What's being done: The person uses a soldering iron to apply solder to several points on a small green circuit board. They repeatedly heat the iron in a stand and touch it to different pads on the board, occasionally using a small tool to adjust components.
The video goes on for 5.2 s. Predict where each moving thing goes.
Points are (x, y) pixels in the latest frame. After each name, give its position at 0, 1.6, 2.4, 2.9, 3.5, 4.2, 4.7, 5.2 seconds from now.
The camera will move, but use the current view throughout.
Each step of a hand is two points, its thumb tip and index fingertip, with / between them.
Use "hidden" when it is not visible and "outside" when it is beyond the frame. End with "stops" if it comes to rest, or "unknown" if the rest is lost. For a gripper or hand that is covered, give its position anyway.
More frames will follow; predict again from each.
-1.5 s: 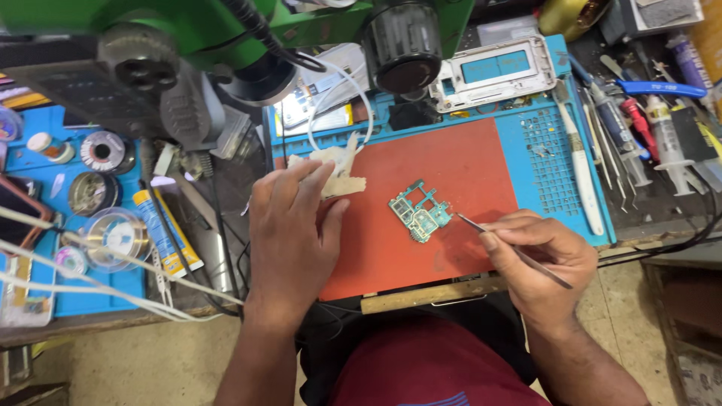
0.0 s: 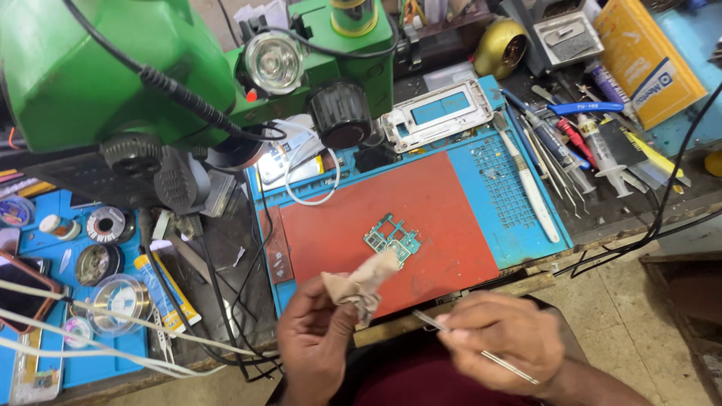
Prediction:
soldering iron: hidden hidden (575, 45) (572, 50) (578, 51) (566, 53) (568, 56) (554, 73)
crumpled white tissue: (359, 285) (310, 203) stops
left hand: (353, 304)/(348, 281) (396, 276)/(364, 218) stops
right hand: (449, 335)/(460, 329) outside (538, 49)/(558, 43) (538, 52)/(550, 43) (540, 51)/(550, 47) (526, 51)/(537, 46) (530, 54)/(538, 48) (521, 68)/(526, 59)

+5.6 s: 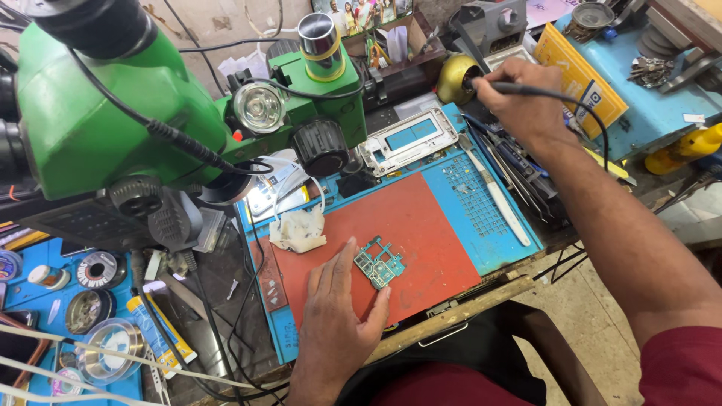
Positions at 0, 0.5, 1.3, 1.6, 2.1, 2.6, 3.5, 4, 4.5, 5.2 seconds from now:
soldering iron: (510, 88) (511, 88) (535, 90) (568, 167) (545, 244) (474, 293) (455, 302) (456, 295) (458, 298) (452, 300)
right hand: (477, 83)/(488, 81) (478, 87)/(485, 83) (504, 88)/(511, 79) (590, 163)/(554, 160) (576, 236)/(539, 235) (487, 310)/(460, 278) (426, 295)/(422, 275) (431, 293)/(434, 268) (427, 291)/(426, 274) (416, 286)/(414, 271)

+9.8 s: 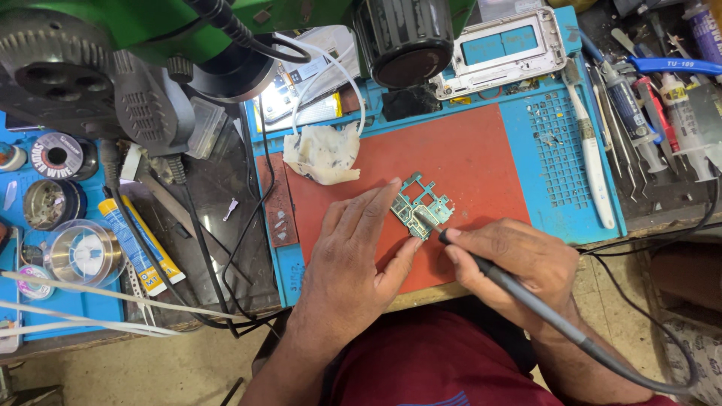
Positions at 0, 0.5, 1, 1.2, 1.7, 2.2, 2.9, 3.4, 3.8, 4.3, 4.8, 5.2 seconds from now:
soldering iron: (500, 277) (498, 277) (523, 273) (512, 278) (508, 271) (505, 270) (517, 254) (506, 255) (507, 252) (515, 241) (509, 251) (503, 245)
right hand: (452, 248)/(456, 229) (451, 249)/(455, 228) (482, 242)/(483, 225) (468, 254)/(473, 230) (466, 244)/(467, 222) (460, 246)/(462, 225) (468, 230)/(469, 211) (457, 236)/(455, 215) (456, 235)/(455, 214) (464, 219)/(465, 201) (462, 244)/(455, 223) (466, 235)/(467, 216)

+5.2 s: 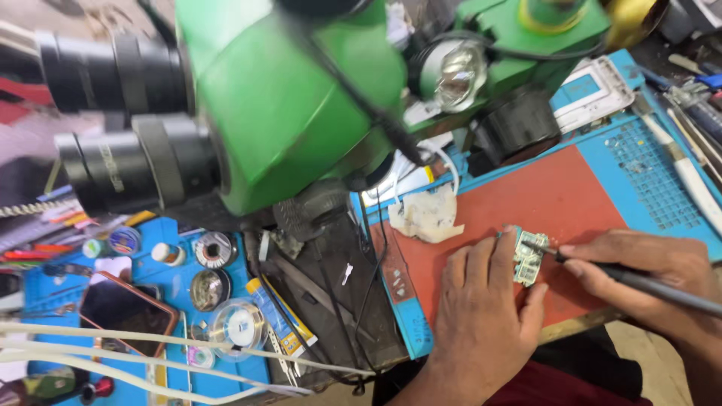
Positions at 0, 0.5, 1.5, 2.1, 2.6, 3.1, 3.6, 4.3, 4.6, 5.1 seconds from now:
small green circuit board: (527, 255) (493, 251) (502, 245) (510, 234) (510, 234) (513, 237) (500, 240) stops
soldering iron: (620, 274) (635, 263) (636, 242) (654, 220) (644, 217) (641, 259) (622, 276) (617, 280) (610, 283) (610, 279)
crumpled white tissue: (426, 214) (426, 214) (426, 214) (412, 248) (349, 248) stops
left hand: (542, 290)/(508, 225) (517, 286)/(479, 226) (535, 286)/(486, 221) (404, 281)/(395, 269) (394, 299)/(386, 270) (536, 276)/(497, 219) (518, 275)/(485, 215) stops
right hand: (576, 268)/(572, 250) (578, 258)/(566, 242) (579, 234)/(569, 232) (591, 211)/(582, 210) (593, 207)/(588, 207) (586, 248)/(576, 231) (564, 262)/(557, 242) (555, 267)/(552, 246) (556, 269)/(550, 246) (555, 262)/(551, 240)

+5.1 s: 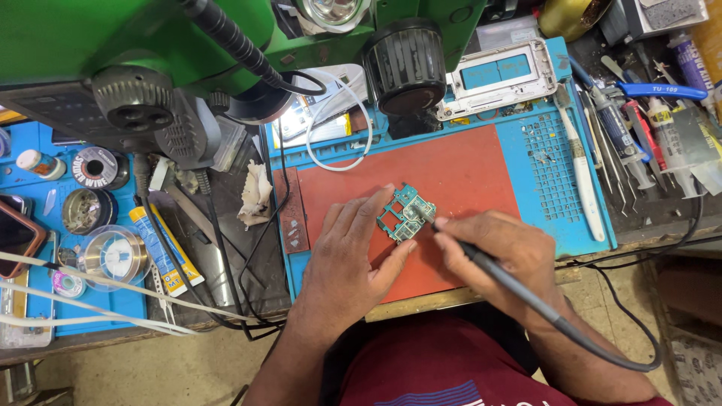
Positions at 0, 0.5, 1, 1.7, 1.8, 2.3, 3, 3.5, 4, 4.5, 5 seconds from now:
small green circuit board: (406, 213) (406, 214) (406, 213) (406, 214) (405, 213) (406, 213) (406, 213) (406, 214) (419, 220) (415, 211) (415, 211)
soldering iron: (483, 261) (486, 256) (481, 263) (478, 266) (487, 258) (482, 262) (478, 269) (498, 260) (518, 255) (503, 265) (493, 268)
left hand: (410, 249)/(387, 184) (411, 248)/(387, 185) (409, 249)/(388, 185) (411, 248)/(387, 185) (410, 249)/(387, 187) (410, 249)/(388, 187) (410, 248)/(388, 187) (408, 248)/(390, 189) (433, 255)/(402, 180) (420, 244)/(399, 172) (419, 244)/(397, 171)
right hand: (442, 238)/(443, 216) (441, 239)/(441, 220) (438, 245)/(438, 223) (439, 243)/(438, 221) (443, 239)/(444, 217) (438, 246)/(437, 226) (440, 244)/(441, 226) (452, 243)/(452, 221) (473, 243)/(469, 225) (458, 247)/(456, 229) (450, 249)/(450, 230)

